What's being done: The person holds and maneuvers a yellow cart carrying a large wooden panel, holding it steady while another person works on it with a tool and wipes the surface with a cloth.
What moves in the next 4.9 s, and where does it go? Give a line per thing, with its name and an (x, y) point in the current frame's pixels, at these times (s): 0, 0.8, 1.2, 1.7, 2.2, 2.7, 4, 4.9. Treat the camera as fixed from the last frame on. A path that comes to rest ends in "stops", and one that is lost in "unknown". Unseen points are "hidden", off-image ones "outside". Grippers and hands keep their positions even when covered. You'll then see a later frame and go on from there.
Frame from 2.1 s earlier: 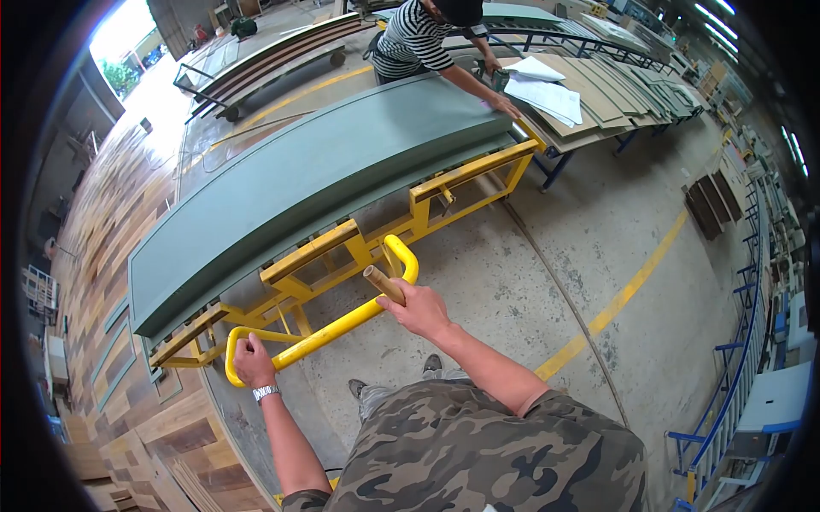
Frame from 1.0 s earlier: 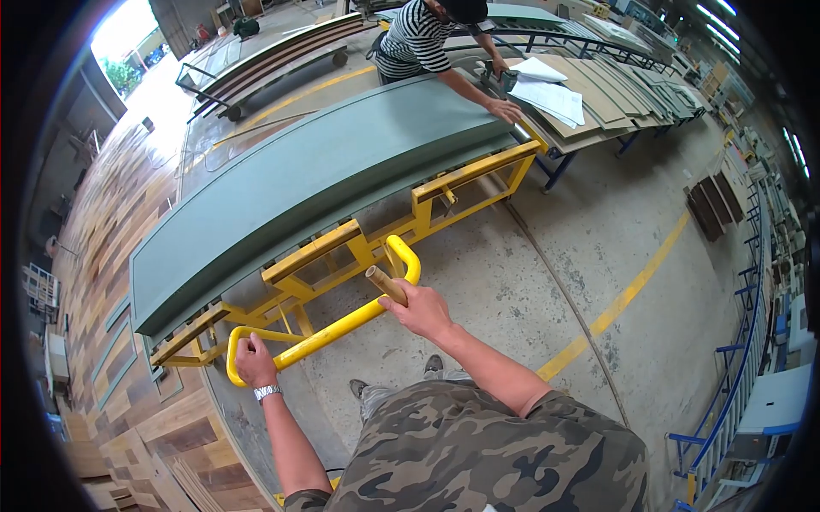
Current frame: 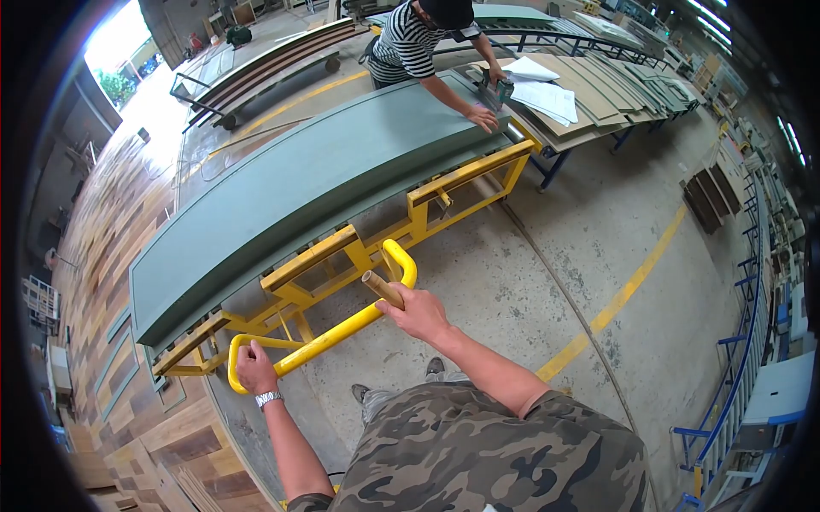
wooden stick: (386, 292) (386, 292) (386, 291) (386, 291) (386, 291) (386, 292) (402, 303) (386, 292)

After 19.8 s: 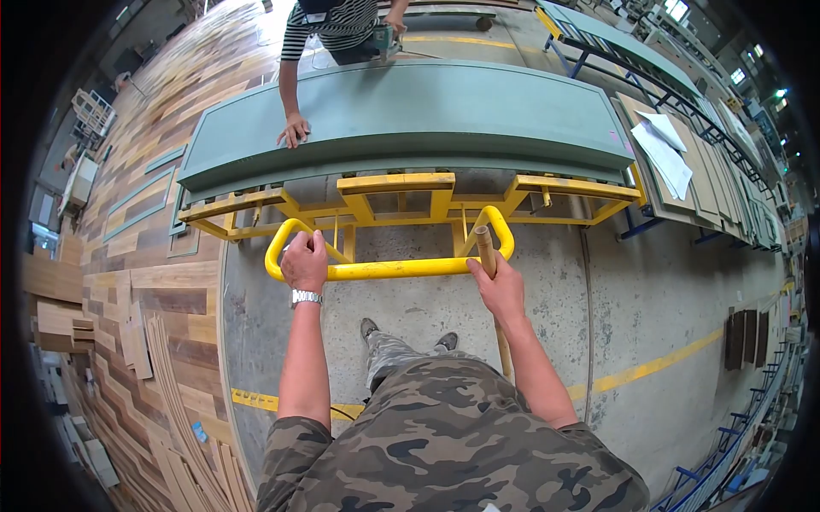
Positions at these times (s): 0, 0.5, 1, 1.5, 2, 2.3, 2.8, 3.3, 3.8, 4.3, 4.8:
wooden stick: (488, 257) (488, 257) (488, 258) (488, 258) (489, 257) (488, 257) (486, 255) (488, 257) (494, 285) (494, 271) (493, 264)

